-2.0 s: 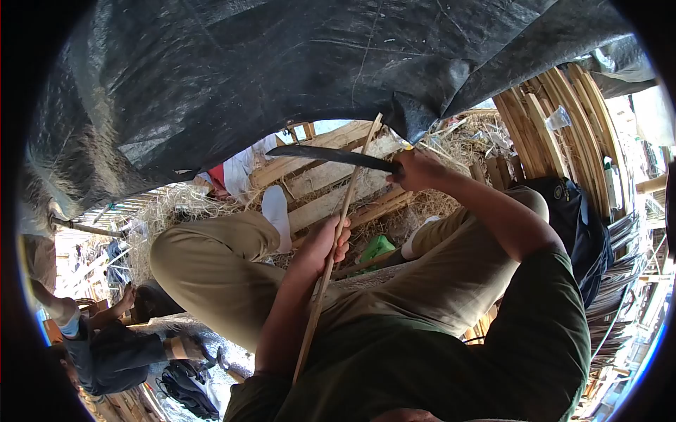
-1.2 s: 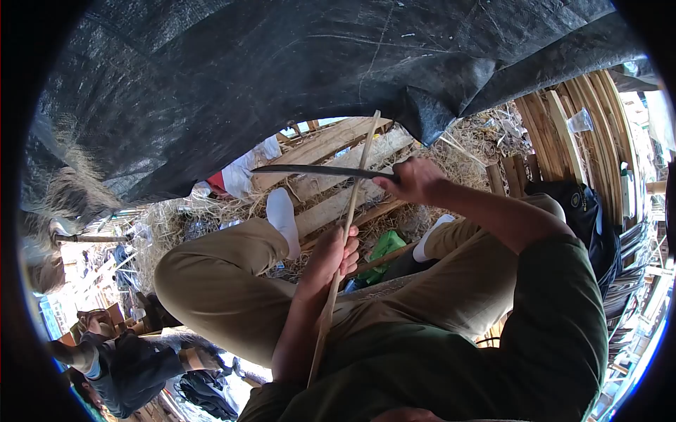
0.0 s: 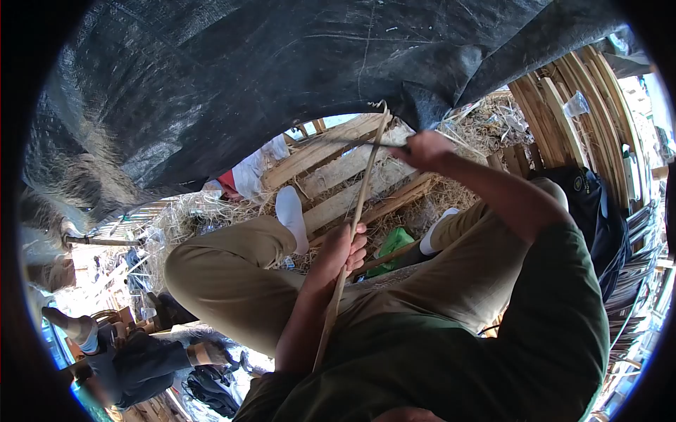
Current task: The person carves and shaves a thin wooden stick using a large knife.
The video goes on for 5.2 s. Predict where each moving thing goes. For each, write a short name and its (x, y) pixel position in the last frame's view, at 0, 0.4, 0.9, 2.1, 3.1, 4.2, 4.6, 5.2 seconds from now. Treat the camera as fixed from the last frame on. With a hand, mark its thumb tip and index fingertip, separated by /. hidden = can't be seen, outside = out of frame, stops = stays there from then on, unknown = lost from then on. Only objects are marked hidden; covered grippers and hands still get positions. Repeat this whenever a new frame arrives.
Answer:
thin wooden stick: (350, 239) (352, 243) (347, 246) (345, 238) (343, 240) (341, 225) (342, 226) (332, 225)
large dark-bladed knife: (361, 142) (372, 142) (365, 155) (369, 125) (345, 165) (346, 135) (355, 128) (356, 118)
left hand: (357, 223)/(361, 232) (357, 229)/(361, 238) (354, 231)/(358, 239) (351, 224)/(353, 233) (343, 224)/(351, 237) (344, 215)/(350, 221) (346, 219)/(350, 227) (336, 221)/(340, 224)
right hand: (389, 152)/(420, 158) (400, 152)/(425, 150) (397, 163)/(424, 165) (398, 136)/(425, 141) (381, 171)/(407, 169) (378, 149)/(406, 152) (383, 138)/(410, 146) (387, 141)/(411, 144)

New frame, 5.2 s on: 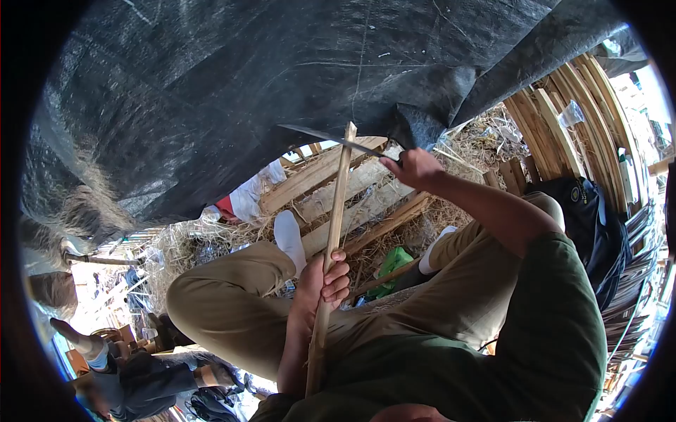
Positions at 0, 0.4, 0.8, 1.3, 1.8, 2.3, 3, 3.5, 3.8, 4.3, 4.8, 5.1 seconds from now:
thin wooden stick: (331, 257) (331, 258) (329, 263) (333, 266) (345, 268) (339, 271) (330, 262) (339, 268) (335, 266) (341, 270) (340, 267) (336, 266)
large dark-bladed knife: (351, 145) (356, 144) (350, 144) (348, 168) (334, 200) (338, 194) (316, 216) (327, 216) (324, 192) (324, 212) (331, 195) (343, 154)
left hand: (334, 252)/(338, 257) (335, 251)/(338, 258) (331, 254)/(335, 264) (337, 259)/(340, 268) (345, 262)/(350, 273) (342, 263)/(347, 271) (330, 258)/(334, 265) (342, 263)/(345, 272) (337, 260)/(340, 269) (346, 259)/(347, 272) (343, 261)/(346, 270) (338, 261)/(340, 271)
right hand: (383, 167)/(406, 168) (386, 161)/(413, 165) (379, 164)/(410, 168) (372, 178)/(402, 178) (374, 201)/(401, 186) (375, 196)/(401, 186) (358, 214)/(389, 204) (368, 211)/(392, 194) (364, 200)/(388, 188) (367, 212)/(387, 190) (374, 194)/(398, 182) (375, 171)/(401, 177)

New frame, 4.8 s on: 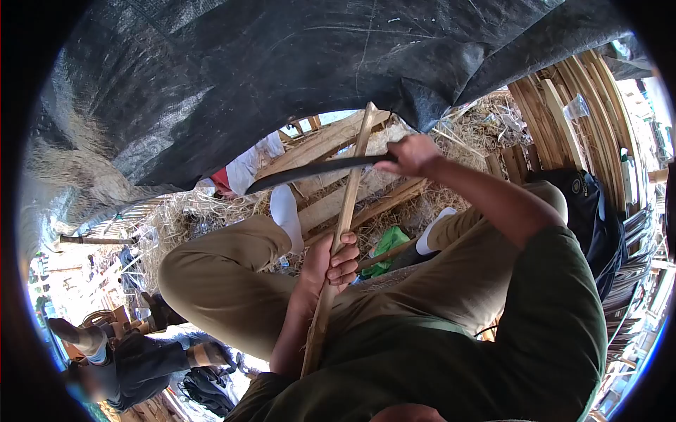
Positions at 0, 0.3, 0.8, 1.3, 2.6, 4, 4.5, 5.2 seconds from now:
large dark-bladed knife: (332, 166) (346, 123) (356, 105) (366, 114) (342, 131) (330, 145) (346, 137) (346, 140)
left hand: (343, 231)/(347, 241) (337, 231)/(340, 241) (330, 224)/(342, 239) (336, 225)/(350, 239) (322, 228)/(335, 241) (325, 226)/(341, 239) (332, 224)/(343, 236) (335, 227)/(349, 240)
right hand: (376, 165)/(401, 156) (379, 142)/(405, 150) (394, 134)/(411, 131) (406, 118)/(418, 115) (377, 141)/(397, 160) (369, 153)/(383, 157) (377, 151)/(386, 150) (374, 147)/(390, 154)

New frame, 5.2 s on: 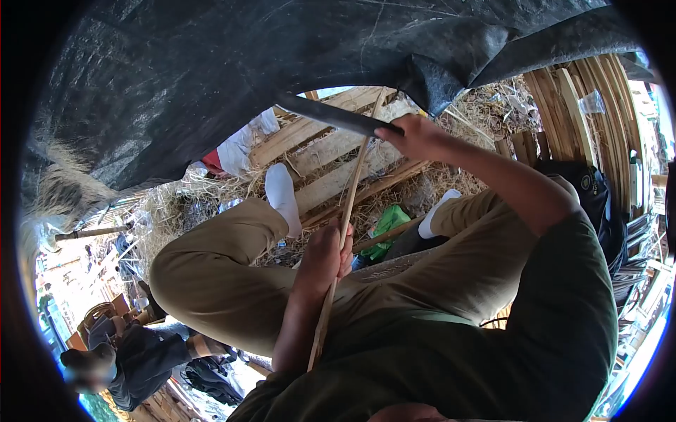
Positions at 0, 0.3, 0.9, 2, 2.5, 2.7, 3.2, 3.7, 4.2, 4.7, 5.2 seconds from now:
large dark-bladed knife: (349, 120) (329, 146) (363, 107) (348, 125) (367, 112) (344, 139) (356, 119) (369, 112) (328, 150) (322, 166) (351, 123)
right hand: (382, 130)/(398, 137) (369, 154)/(388, 159) (381, 133)/(400, 129) (408, 144)/(415, 136) (417, 138)/(422, 133) (405, 162)/(409, 156) (411, 141)/(416, 137) (416, 141)/(423, 131) (403, 164)/(407, 154) (397, 178)/(399, 171) (412, 140)/(415, 133)

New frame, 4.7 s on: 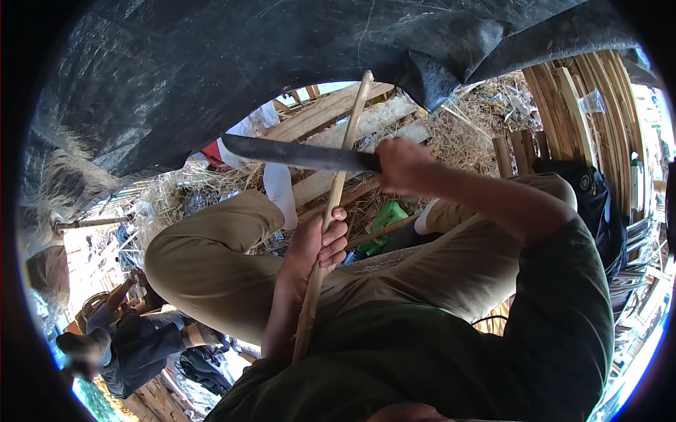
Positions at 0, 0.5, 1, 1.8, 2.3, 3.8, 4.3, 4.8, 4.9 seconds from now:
thin wooden stick: (330, 215) (333, 218) (331, 216) (330, 214) (335, 219) (311, 232) (311, 261) (347, 251) (346, 248)
large dark-bladed knife: (315, 157) (346, 116) (350, 115) (349, 118) (319, 160) (360, 133) (380, 122) (382, 121) (377, 127)
left hand: (333, 207)/(340, 216) (324, 207)/(340, 220) (324, 206)/(339, 217) (323, 204)/(339, 214) (333, 205)/(345, 214) (305, 223)/(319, 236) (327, 183)/(336, 197) (355, 217)/(369, 218) (351, 209)/(363, 222)
right hand: (389, 171)/(391, 164) (405, 134)/(409, 127) (400, 141)/(403, 136) (405, 142)/(408, 133) (390, 176)/(393, 162) (416, 166)/(421, 164) (426, 152)/(433, 157) (423, 147)/(428, 145) (420, 152)/(421, 143)

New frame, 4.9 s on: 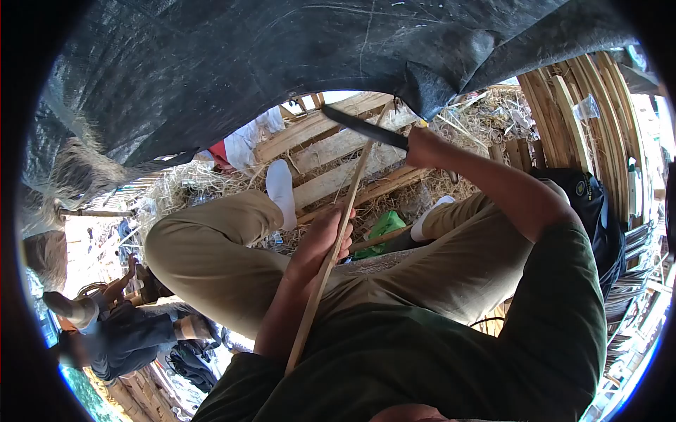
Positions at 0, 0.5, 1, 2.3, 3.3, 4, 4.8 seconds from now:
thin wooden stick: (337, 241) (335, 217) (336, 207) (332, 210) stops
large dark-bladed knife: (374, 132) (342, 150) (354, 128) (339, 137) (363, 113) (335, 143) (326, 153)
left hand: (343, 204)/(354, 217) (340, 199)/(347, 214) (340, 196)/(345, 208) (338, 198)/(342, 209) stops
right hand: (413, 156)/(416, 148) (392, 170)/(395, 161) (406, 146)/(409, 141) (391, 165)/(394, 155) (405, 139)/(409, 133) (394, 162)/(398, 156) (388, 175)/(391, 164)

